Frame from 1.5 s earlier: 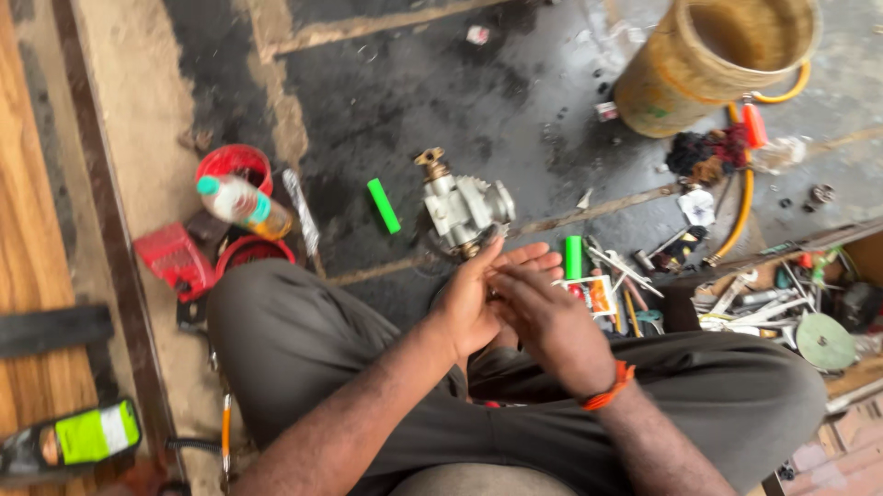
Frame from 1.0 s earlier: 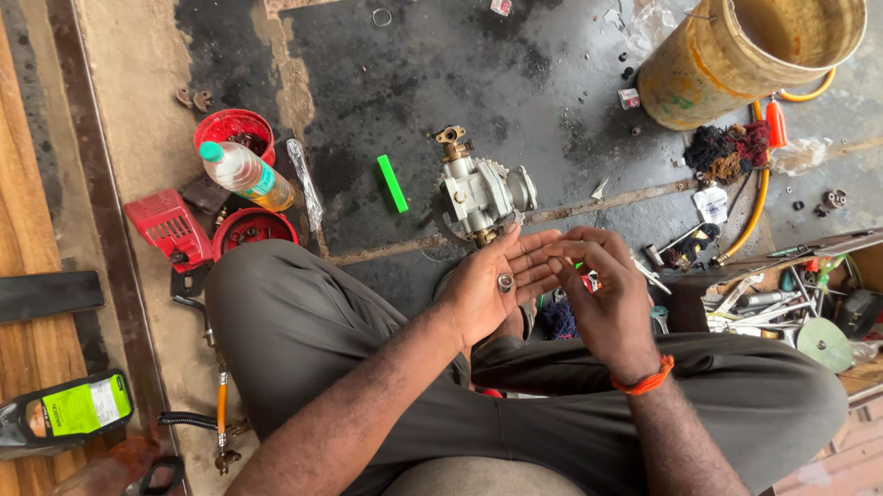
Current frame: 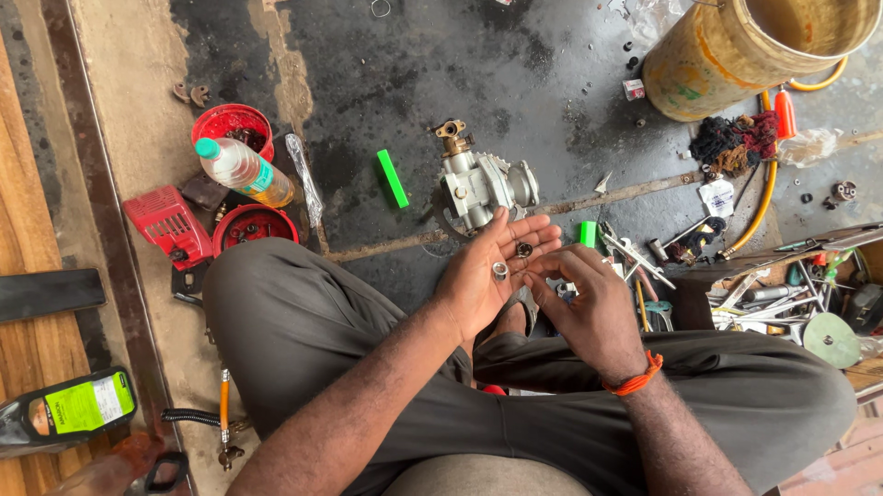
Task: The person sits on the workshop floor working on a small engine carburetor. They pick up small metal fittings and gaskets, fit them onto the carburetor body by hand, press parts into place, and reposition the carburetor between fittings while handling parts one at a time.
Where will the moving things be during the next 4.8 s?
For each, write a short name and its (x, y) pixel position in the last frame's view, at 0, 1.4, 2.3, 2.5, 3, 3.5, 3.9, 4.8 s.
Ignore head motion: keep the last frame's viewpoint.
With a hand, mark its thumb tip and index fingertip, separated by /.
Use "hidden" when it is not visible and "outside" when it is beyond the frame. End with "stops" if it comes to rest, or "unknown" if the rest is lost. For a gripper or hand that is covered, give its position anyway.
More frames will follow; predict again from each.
left hand: (498, 210)/(546, 222) (495, 216)/(530, 221) (531, 245)/(542, 247) (529, 242)/(543, 246) (524, 238)/(536, 240) (530, 247)/(539, 246) (537, 253)/(541, 249) (529, 244)/(538, 246)
right hand: (531, 284)/(537, 267) (531, 278)/(530, 252) (580, 258)/(573, 248) (588, 253)/(580, 245) (598, 243)/(589, 237) (562, 264)/(558, 246) (561, 267)/(553, 250) (555, 262)/(551, 244)

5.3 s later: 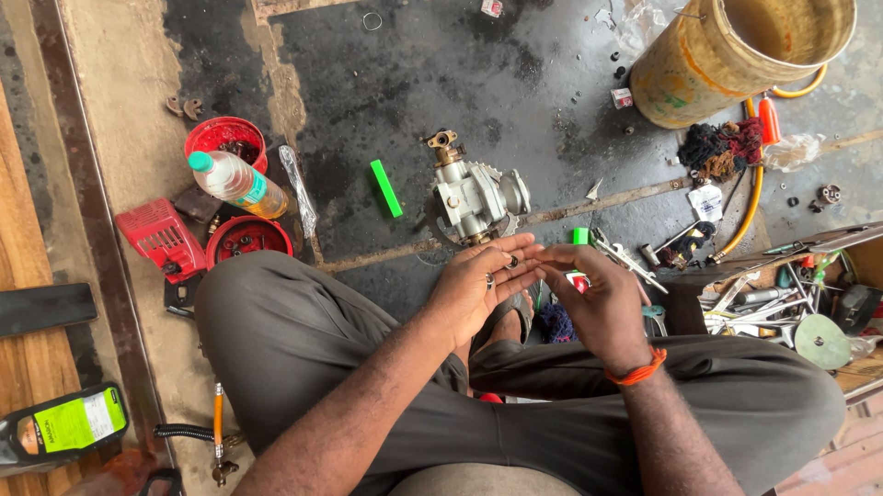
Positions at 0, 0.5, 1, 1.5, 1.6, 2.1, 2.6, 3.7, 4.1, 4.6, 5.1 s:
small dark metal valve cage: (512, 260) (522, 265) (517, 256) (522, 256) (521, 254) (520, 250) (520, 249) (518, 248) (517, 249) (525, 254) (532, 260)
silver metal ring fitting: (490, 280) (495, 284) (493, 279) (495, 277) (496, 278) (498, 275) (499, 266) (495, 265) (494, 265) (500, 272) (508, 276)
small shiny metal disc: hidden hidden hidden hidden hidden hidden (495, 282) (521, 279) (527, 275) (558, 251) (537, 259)
left hand: (503, 252)/(528, 240) (515, 262)/(536, 245) (514, 249)/(531, 233) (511, 249)/(533, 227) (511, 248)/(532, 225) (510, 243)/(530, 222) (511, 244)/(532, 218) (508, 243)/(528, 220) (507, 243)/(528, 219) (516, 248)/(537, 226) (524, 255)/(545, 232)
right hand: (545, 275)/(546, 256) (535, 278)/(536, 258) (537, 284)/(536, 260) (505, 301)/(503, 278) (511, 296)/(509, 274) (501, 301)/(507, 282) (497, 299)/(503, 275) (533, 285)/(516, 266) (534, 291)/(523, 266) (556, 271)/(558, 246) (536, 275)/(537, 252)

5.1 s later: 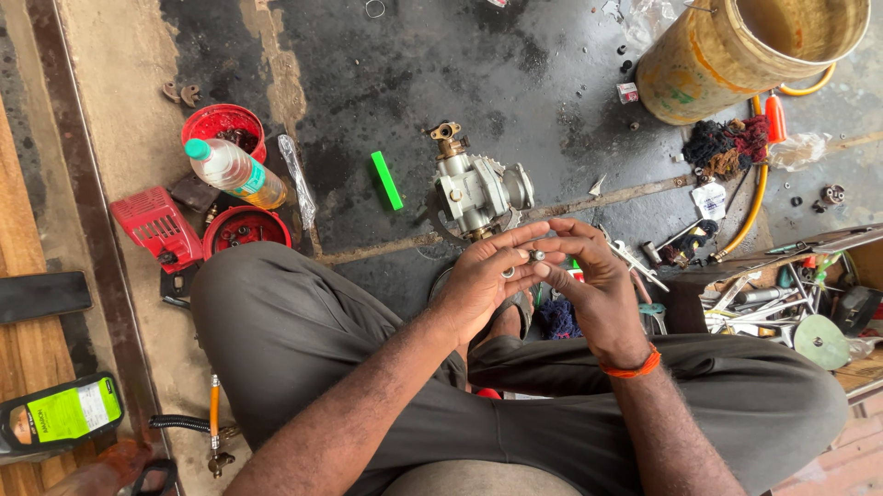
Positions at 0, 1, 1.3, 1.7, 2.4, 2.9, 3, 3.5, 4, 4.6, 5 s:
small dark metal valve cage: (534, 256) (536, 265) (534, 262) (532, 258) (530, 253) hidden hidden hidden hidden (543, 273) (541, 273)
silver metal ring fitting: (509, 271) (504, 283) (499, 277) (510, 267) (529, 248) (527, 245) hidden hidden hidden (543, 271) (541, 272)
left hand: (526, 251)/(547, 228) (530, 259)/(545, 268) (520, 247)/(536, 259) (509, 237)/(533, 243) (520, 251)/(536, 253) (509, 245)/(530, 257) (512, 245)/(533, 258) (524, 251)/(545, 264) (523, 252)/(545, 263) (523, 262)/(547, 275) (522, 260)/(551, 271)
right hand: (538, 272)/(539, 248) (536, 280)/(538, 251) (535, 280)/(541, 249) (501, 288)/(504, 261) (539, 267)/(536, 250) (531, 269)/(531, 249) (534, 268)/(532, 251) (542, 271)/(546, 261) (546, 277)/(551, 267) (542, 291)/(577, 249) (546, 285)/(554, 263)

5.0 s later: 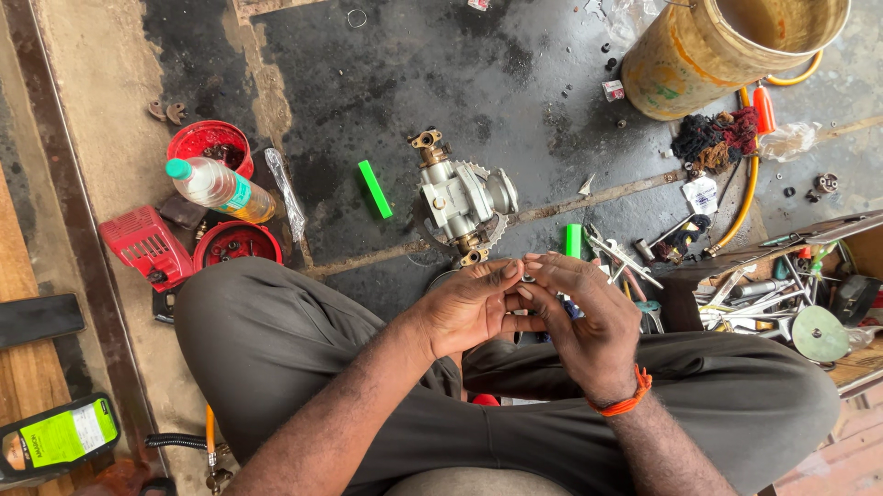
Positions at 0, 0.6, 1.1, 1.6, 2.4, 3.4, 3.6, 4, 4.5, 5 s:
small dark metal valve cage: (527, 278) (527, 275) (528, 273) (522, 275) hidden hidden hidden hidden (509, 270) (508, 271)
silver metal ring fitting: (527, 277) (527, 274) (528, 272) (523, 274) hidden hidden hidden hidden hidden (508, 271)
black rubber gasket ring: hidden hidden hidden hidden hidden (797, 296) (608, 259) (521, 259) (510, 269) (508, 270)
left hand: (508, 265)/(538, 275) (506, 264)/(535, 273) (510, 265)/(536, 275) (509, 270)/(526, 276) (372, 179)/(381, 182) (487, 246)/(490, 241) (499, 271)/(506, 270) (507, 273)/(518, 278) (493, 269)/(513, 281) (505, 284)/(500, 270)
right hand: (532, 290)/(539, 268) (531, 290)/(530, 270) (529, 291)/(535, 257) (550, 290)/(560, 240) (757, 450)/(767, 452) (831, 321)/(811, 287) (638, 261)/(608, 245) (537, 266)/(521, 255) (509, 291)/(505, 258) (519, 287)/(511, 270)

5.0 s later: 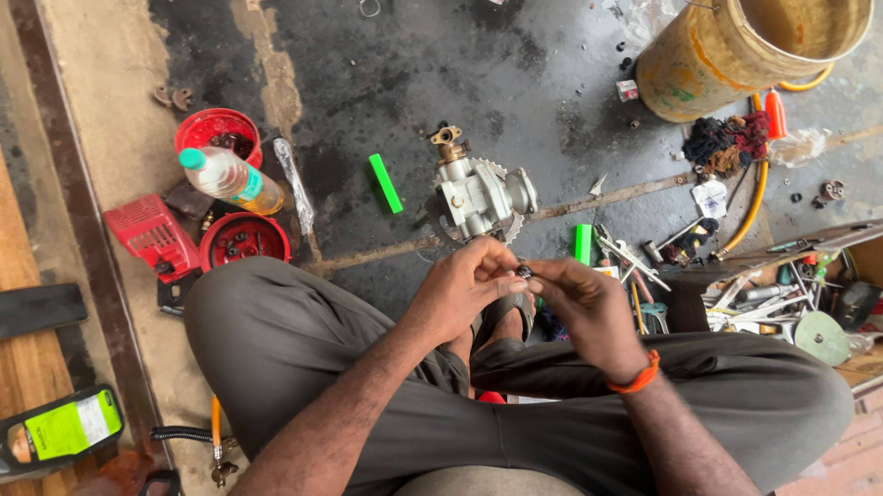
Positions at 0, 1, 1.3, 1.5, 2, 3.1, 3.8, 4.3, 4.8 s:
small dark metal valve cage: (523, 271) (534, 263) (535, 269) (535, 267) (536, 264) (540, 281) (538, 277) (518, 281) (498, 269)
silver metal ring fitting: (523, 271) (532, 270) (535, 269) (535, 267) hidden (540, 281) (538, 275) (518, 281) (498, 269)
black rubber gasket ring: (523, 270) (533, 262) (535, 267) (535, 265) (536, 263) (540, 281) (538, 275) (518, 281) hidden
left hand: (520, 285)/(514, 270) (531, 275)/(524, 260) (516, 263)/(533, 273) (519, 261)/(533, 271) (523, 261)/(531, 264) (523, 271)/(542, 279) (525, 266)/(543, 277) (515, 275)/(517, 283) (476, 256)/(449, 236)
right hand: (534, 288)/(526, 270) (547, 282)/(537, 262) (540, 291)/(536, 257) (540, 287)/(539, 259) (534, 282)/(544, 267) (537, 297)/(550, 270) (535, 291)/(546, 268) (516, 292)/(520, 271) (499, 266)/(496, 258)

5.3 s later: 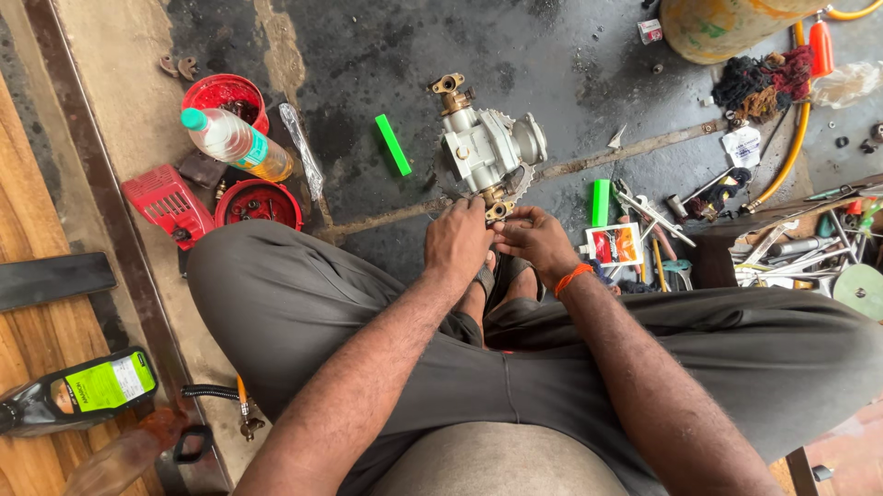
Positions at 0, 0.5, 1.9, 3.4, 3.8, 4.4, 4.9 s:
left hand: (492, 235)/(475, 212) (496, 228)/(477, 221) (489, 230)/(471, 219) (479, 228)/(469, 219) (494, 226)/(474, 210) (493, 218)/(484, 167) (487, 219)/(487, 172)

